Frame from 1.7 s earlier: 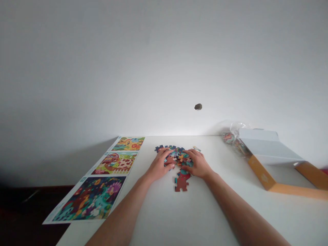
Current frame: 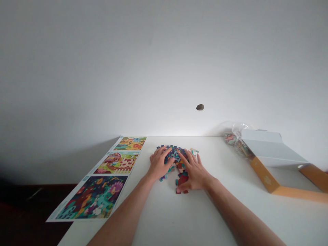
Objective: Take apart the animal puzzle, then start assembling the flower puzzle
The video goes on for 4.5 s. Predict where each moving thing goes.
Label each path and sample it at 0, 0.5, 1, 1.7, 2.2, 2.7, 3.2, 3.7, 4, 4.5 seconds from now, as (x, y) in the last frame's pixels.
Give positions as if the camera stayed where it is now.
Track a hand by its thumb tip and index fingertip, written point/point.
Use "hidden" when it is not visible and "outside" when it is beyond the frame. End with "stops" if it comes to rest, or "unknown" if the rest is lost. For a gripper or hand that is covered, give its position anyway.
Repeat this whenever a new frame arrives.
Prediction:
red-brown puzzle piece: (182, 183) (184, 172) hidden hidden hidden hidden hidden hidden hidden hidden
left hand: (171, 157)/(171, 149) (164, 152)/(167, 150) (160, 151)/(165, 151) (165, 152)/(167, 151) (177, 165)/(173, 150) (174, 165)/(172, 149) (178, 175)/(179, 154) (173, 163)/(173, 153) (170, 157)/(169, 146) (171, 161)/(169, 149)
right hand: (179, 187)/(180, 151) (176, 179)/(177, 156) (169, 191)/(162, 175) (176, 175)/(171, 168) (176, 175)/(186, 153) (183, 169)/(184, 152) (187, 164)/(184, 151) (183, 166)/(182, 154) (189, 161)/(189, 153) (184, 164)/(183, 157)

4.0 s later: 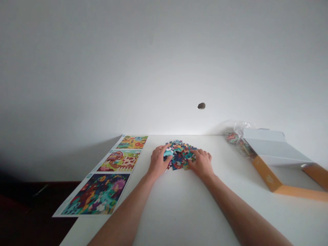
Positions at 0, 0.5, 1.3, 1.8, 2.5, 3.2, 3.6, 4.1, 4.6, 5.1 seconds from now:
yellow and teal corner puzzle piece: hidden hidden hidden hidden hidden hidden (188, 164) (189, 163) (188, 172) (193, 177)
left hand: (171, 156)/(170, 145) (172, 159)/(170, 147) (171, 161)/(174, 149) (168, 157)/(169, 149) (167, 157)/(171, 151) (176, 164)/(179, 154) (178, 169)/(182, 162) (178, 169)/(180, 161) (178, 169)/(181, 163) (177, 166)/(179, 162)
right hand: (190, 159)/(190, 152) (186, 162)/(184, 156) (182, 169)/(180, 158) (181, 170)/(179, 165) (188, 159)/(187, 154) (190, 154)/(187, 150) (195, 160)/(194, 154) (191, 165)/(191, 159) (189, 171)/(187, 165) (195, 172)/(190, 171)

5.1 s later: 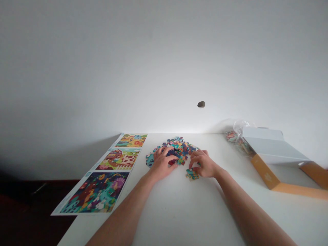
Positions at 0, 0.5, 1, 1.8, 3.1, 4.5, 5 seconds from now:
yellow and teal corner puzzle piece: (192, 175) (192, 178) (194, 182) stops
left hand: (176, 165)/(178, 160) (175, 163)/(178, 160) (175, 163)/(178, 160) (176, 164)/(180, 157) (177, 161)/(178, 151) (176, 159)/(179, 152) (175, 156)/(176, 149)
right hand: (195, 170)/(189, 170) (196, 175)/(192, 173) (195, 177)/(193, 177) (185, 163)/(188, 162) (183, 161)/(180, 149) (180, 164)/(178, 155) (185, 156)/(182, 151)

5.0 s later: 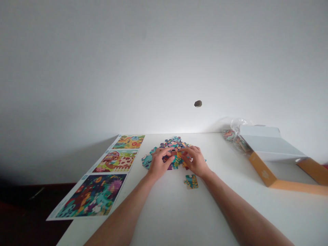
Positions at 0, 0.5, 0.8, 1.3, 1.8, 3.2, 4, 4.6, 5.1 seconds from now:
left hand: (173, 156)/(174, 149) (164, 155)/(165, 148) (168, 157)/(167, 149) (164, 156)/(166, 152) (173, 162)/(176, 157) (167, 157)/(166, 148) (160, 155)/(160, 148) (154, 149)/(153, 143) (171, 153)/(172, 148)
right hand: (182, 156)/(179, 151) (187, 151)/(187, 151) (191, 150)/(192, 144) (184, 161)/(181, 154) (180, 163)/(177, 153) (181, 161)/(177, 155) (181, 165)/(176, 155) (181, 161)/(178, 156) (179, 158)/(180, 161)

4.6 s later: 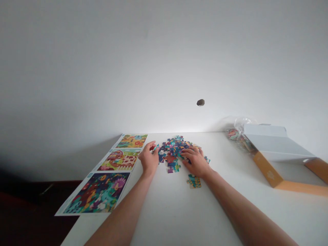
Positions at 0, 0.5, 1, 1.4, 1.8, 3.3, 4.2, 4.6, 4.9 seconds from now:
left hand: (157, 148)/(156, 142) (174, 152)/(174, 147) (164, 144)/(163, 142) (173, 149)/(172, 143) (170, 148)/(169, 144) (155, 156)/(160, 148) (173, 160)/(175, 154) (177, 161)/(177, 150) (173, 156)/(170, 149)
right hand: (183, 161)/(180, 155) (182, 157)/(182, 160) (188, 152)/(187, 156) (178, 159)/(181, 157) (183, 158)/(183, 153) (189, 154)/(186, 150) (186, 159)/(183, 158) (189, 162)/(179, 155) (189, 161)/(180, 157)

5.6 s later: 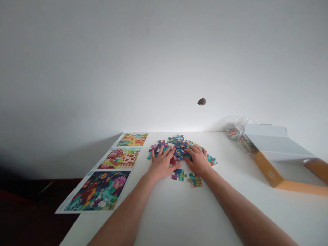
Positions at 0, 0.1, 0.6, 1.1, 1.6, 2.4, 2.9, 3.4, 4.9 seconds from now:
pile of colorful puzzle pieces: (179, 150) (179, 150) (179, 150) (178, 149) (177, 150) (178, 151) (175, 150) (175, 150) (172, 149)
left hand: (179, 163)/(176, 149) (180, 164)/(178, 149) (182, 163)/(180, 148) (176, 158)/(179, 149) (173, 156)/(172, 146) (176, 158)/(176, 149) (186, 180)/(190, 162) (184, 179)/(190, 166) (179, 161)/(180, 159)
right hand: (187, 157)/(184, 150) (187, 158)/(183, 149) (190, 160)/(181, 150) (191, 161)/(182, 152) (185, 162)/(178, 151) (184, 161)/(190, 150) (198, 152)/(194, 145) (201, 153)/(197, 142) (198, 172)/(205, 172)

